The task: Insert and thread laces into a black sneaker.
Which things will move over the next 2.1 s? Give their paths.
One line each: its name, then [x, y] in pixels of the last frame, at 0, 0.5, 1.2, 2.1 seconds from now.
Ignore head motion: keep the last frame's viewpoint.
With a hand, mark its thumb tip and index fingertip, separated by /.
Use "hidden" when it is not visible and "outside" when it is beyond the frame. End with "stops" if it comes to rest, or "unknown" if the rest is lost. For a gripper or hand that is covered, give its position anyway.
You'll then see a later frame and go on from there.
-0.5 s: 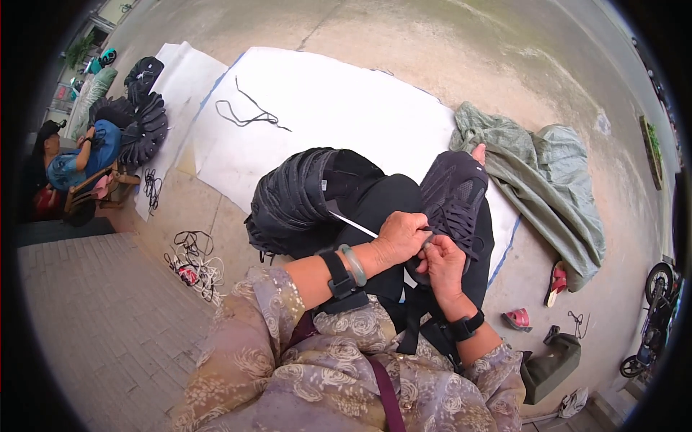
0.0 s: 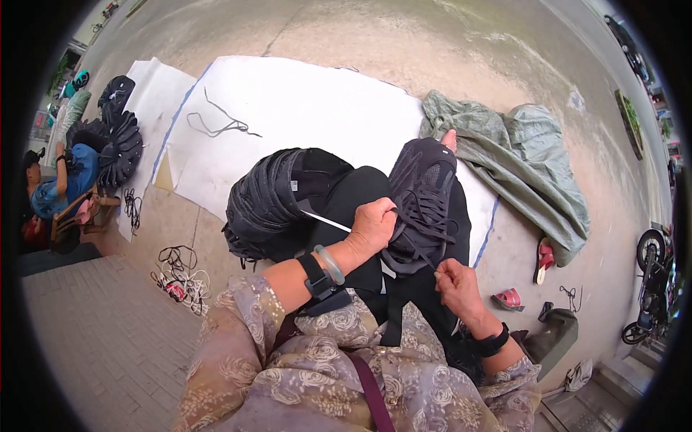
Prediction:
black shoelace: [422, 227] [431, 221] [427, 222] [424, 209]
unlaced black sneaker upper: [318, 184] [324, 177] [311, 149] [380, 187]
left hand: [393, 212]/[396, 213] [313, 164]/[312, 162] [265, 128]/[258, 127] [351, 264]/[347, 235]
right hand: [438, 274]/[440, 279] [464, 264]/[463, 266] [455, 264]/[456, 268] [437, 241]/[446, 244]

